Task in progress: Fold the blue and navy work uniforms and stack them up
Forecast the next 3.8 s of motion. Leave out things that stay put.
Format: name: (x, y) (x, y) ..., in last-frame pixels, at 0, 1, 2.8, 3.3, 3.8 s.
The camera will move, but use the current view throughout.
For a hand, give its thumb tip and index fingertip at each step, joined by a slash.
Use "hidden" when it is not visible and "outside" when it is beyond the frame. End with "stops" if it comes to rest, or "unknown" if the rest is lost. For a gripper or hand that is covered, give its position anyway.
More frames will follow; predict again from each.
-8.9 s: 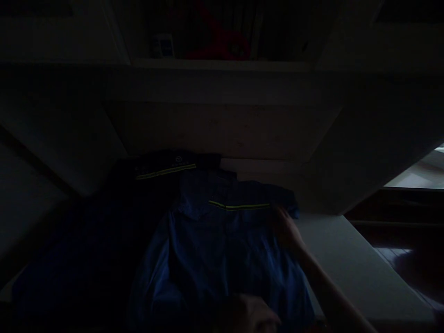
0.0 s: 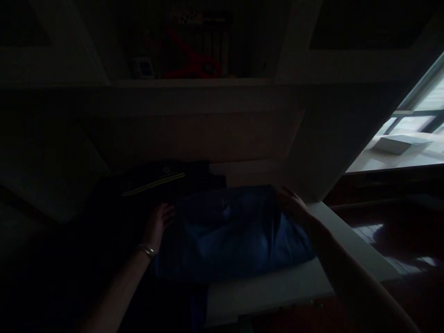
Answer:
blue work uniform with yellow stripe: (232, 236) (227, 223) (257, 188) (256, 187) (260, 192)
left hand: (164, 207)/(173, 205) (186, 191)/(188, 194) (227, 182)/(226, 177) (233, 217)/(231, 207) (203, 304)/(201, 278)
right hand: (278, 199)/(273, 190) (252, 184)/(252, 185) unknown

